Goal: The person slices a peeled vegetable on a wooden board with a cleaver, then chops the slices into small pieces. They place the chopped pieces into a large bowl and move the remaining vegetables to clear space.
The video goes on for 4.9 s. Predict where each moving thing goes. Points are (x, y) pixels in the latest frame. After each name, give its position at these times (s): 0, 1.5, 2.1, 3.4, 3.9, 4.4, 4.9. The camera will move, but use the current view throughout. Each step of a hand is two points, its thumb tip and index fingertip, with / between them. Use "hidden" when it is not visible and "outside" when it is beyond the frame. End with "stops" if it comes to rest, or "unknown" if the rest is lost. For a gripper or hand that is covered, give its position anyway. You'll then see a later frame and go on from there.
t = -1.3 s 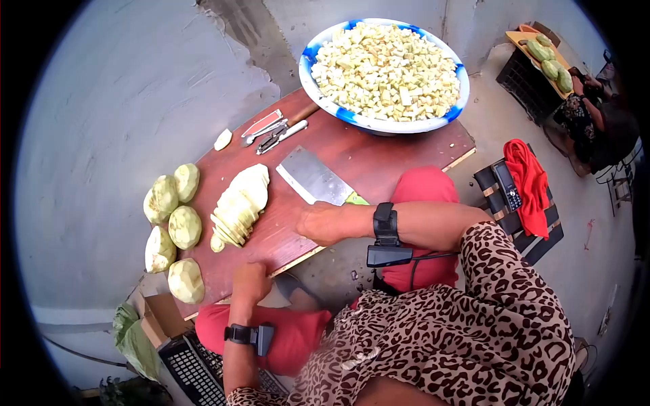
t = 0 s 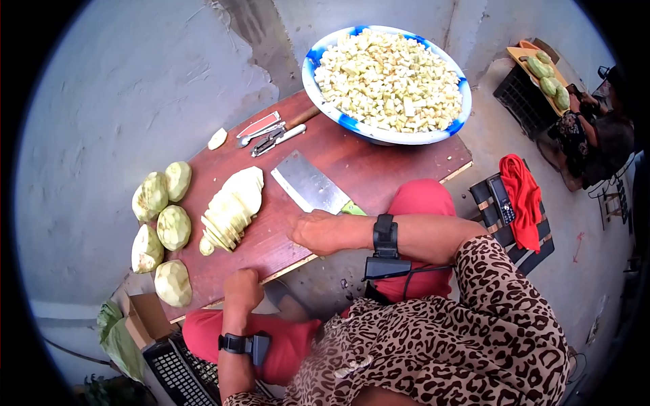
large stack of round vegetable slices: (230, 216) (230, 216) (230, 215) (229, 218) (232, 216) (229, 226) (211, 246)
left hand: (257, 286)/(254, 283) (271, 271)/(259, 269) (229, 235)/(191, 212) (230, 258)/(197, 227) (237, 252)/(203, 224) (237, 250)/(202, 229) (213, 266)/(186, 251)
right hand: (312, 242)/(304, 237) (301, 239)/(300, 231) (299, 237)/(291, 228) (247, 232)/(240, 194) (233, 223)/(240, 209) (219, 242)/(228, 228) (205, 264)/(210, 247)

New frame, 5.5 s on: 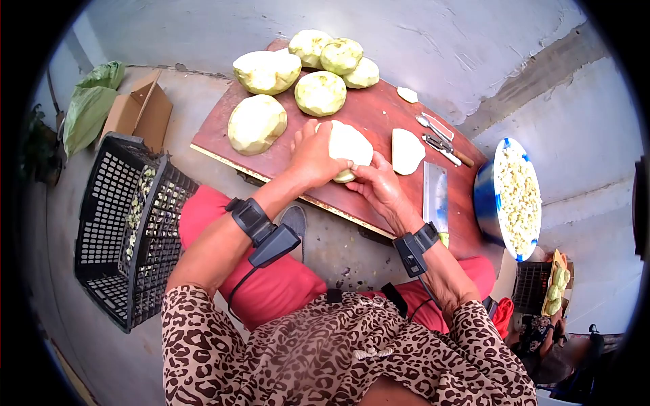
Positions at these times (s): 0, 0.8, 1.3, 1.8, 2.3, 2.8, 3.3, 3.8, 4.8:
large stack of round vegetable slices: (347, 148) (329, 146) (314, 143) (318, 148) stops
round peeled vegetable: (257, 124) (257, 124) (262, 123) (265, 123) (265, 119) (268, 115) (267, 116) (265, 105) (264, 98)
large oblong peeled vegetable: (267, 71) (267, 71) (267, 71) (267, 71) (263, 70) (255, 74) (352, 49) (383, 110) (381, 109)
left hand: (345, 162)/(326, 123) (319, 146)/(312, 104) (255, 124)/(243, 105) (264, 127)/(249, 101) (264, 134)/(251, 101) (266, 144)/(257, 98) (266, 141)/(256, 100) (264, 126)/(258, 85) (268, 118)/(258, 78)
right hand: (354, 167)/(354, 150) (331, 159)/(325, 153) (329, 160)/(324, 157) (323, 102)/(343, 81) (265, 82)/(296, 50) (264, 84)/(282, 46) (352, 55)/(391, 40) (387, 111)/(410, 94) (384, 131)/(408, 103)

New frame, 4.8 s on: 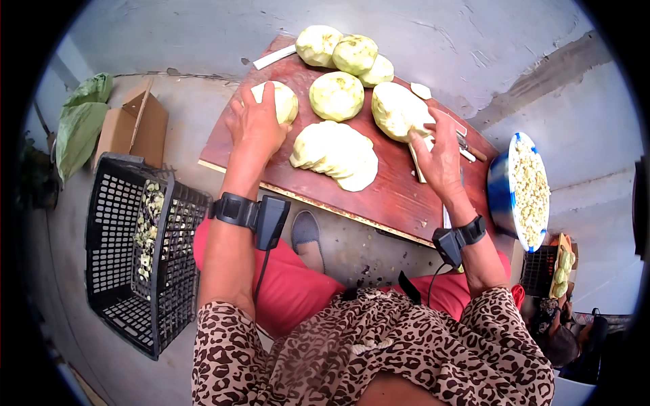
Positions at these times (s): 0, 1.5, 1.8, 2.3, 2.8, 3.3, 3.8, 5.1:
large stack of round vegetable slices: (335, 153) (335, 153) (335, 153) (323, 141) (320, 139) (324, 140) (331, 142) (288, 129)
round peeled vegetable: (275, 105) (275, 86) stops
large oblong peeled vegetable: (401, 113) (407, 111) (407, 111) (407, 111) (408, 114) (392, 111) (392, 113) (418, 88)
left hand: (282, 127)/(267, 83) (286, 108)/(256, 81) (324, 147)/(295, 107) (314, 165)/(305, 112) (307, 159)/(295, 105) (314, 157)/(302, 102) (328, 150)/(324, 97) (353, 157)/(356, 125)
right hand: (408, 138)/(432, 108) (347, 115)/(367, 94) (360, 200)/(387, 152) (335, 180)/(354, 135) (411, 142)/(441, 117) (396, 125)/(428, 100) (400, 118)/(428, 99) (420, 166)/(435, 126)

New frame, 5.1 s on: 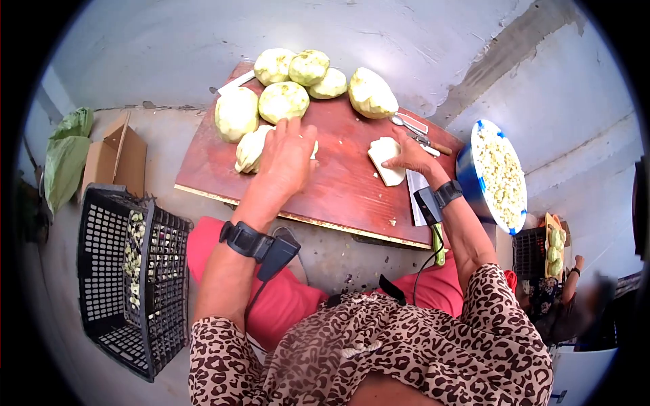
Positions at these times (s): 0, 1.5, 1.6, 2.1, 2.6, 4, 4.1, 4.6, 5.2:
small stack of half-round vegetable slices: (387, 161) (387, 202) (387, 201) (388, 202) (387, 204) (391, 200) (390, 204) (390, 204) (383, 206)
pair of thin vegetable slices: hidden hidden hidden hidden hidden hidden (363, 181) (329, 145) (319, 141)
left hand: (311, 164)/(311, 134) (356, 218)/(366, 174) (356, 217)/(365, 176) (358, 219)/(362, 183) (358, 221)/(365, 182) (361, 215)/(367, 179) (355, 203)/(362, 165) (323, 163)/(333, 127) (353, 219)/(355, 180)
right hand: (382, 167)/(394, 127) (405, 205)/(407, 195) (405, 204)/(408, 195) (407, 206)/(408, 196) (413, 207)/(413, 197) (410, 207)/(413, 197) unknown

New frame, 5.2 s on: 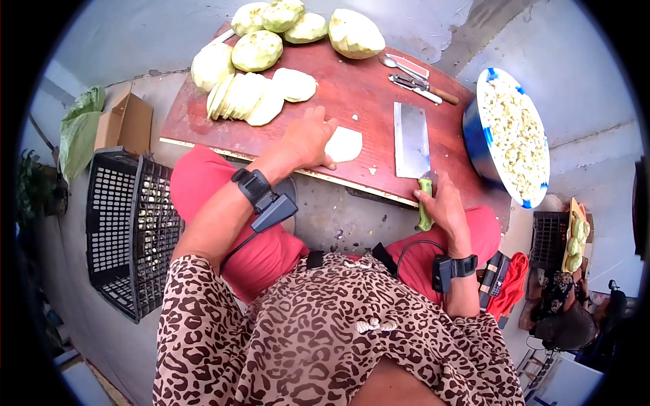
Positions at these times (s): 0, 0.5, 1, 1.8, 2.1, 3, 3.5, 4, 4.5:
cleaver with green handle: (412, 144) (415, 146) (406, 137) (401, 141) (401, 145) (400, 145) (400, 145) (396, 145) (391, 144)
small stack of half-round vegetable slices: (343, 145) (351, 150) (351, 147) (374, 150) (382, 147) (374, 150) (364, 143) (357, 141) (357, 141)
left hand: (327, 166)/(332, 123) (350, 168)/(355, 128) (347, 162)/(354, 124) (363, 173)/(371, 130) (365, 164)/(363, 116) (354, 176)/(363, 132) (350, 168)/(357, 133) (292, 104)/(303, 72) (282, 98)/(291, 70)
right hand: (418, 192)/(435, 177) (420, 190)/(423, 185) (416, 185)/(423, 176) (417, 187)/(420, 176) (415, 189)/(418, 182) (419, 187)/(422, 181) (416, 185)/(421, 181) (411, 186)/(416, 183) (407, 187)/(415, 181)

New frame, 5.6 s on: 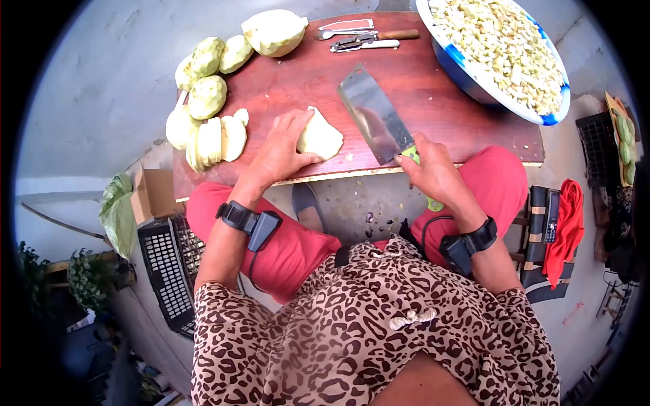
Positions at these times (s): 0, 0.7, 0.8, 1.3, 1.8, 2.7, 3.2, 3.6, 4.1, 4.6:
cleaver with green handle: (376, 117) (375, 115) (375, 115) (373, 114) (347, 130) (344, 132) (339, 136) (336, 124) (339, 136) (329, 118)
pair of thin vegetable slices: (310, 131) (312, 132) (307, 134) (253, 103) stops
left hand: (314, 160)/(312, 111) (316, 162)/(320, 124) (313, 160)/(315, 122) (300, 135)/(290, 103) (331, 158)/(315, 126) (338, 154)/(332, 130) (338, 154)/(334, 130) (338, 153)/(331, 132) stops
right hand: (400, 159)/(410, 148) (400, 155)/(409, 145) (401, 156)/(409, 145) (399, 157)/(404, 143) (385, 178)/(387, 164) (387, 176)/(391, 166) (381, 180)/(388, 170) (374, 166)/(381, 158) (383, 179)/(388, 171) (368, 163)/(375, 155)

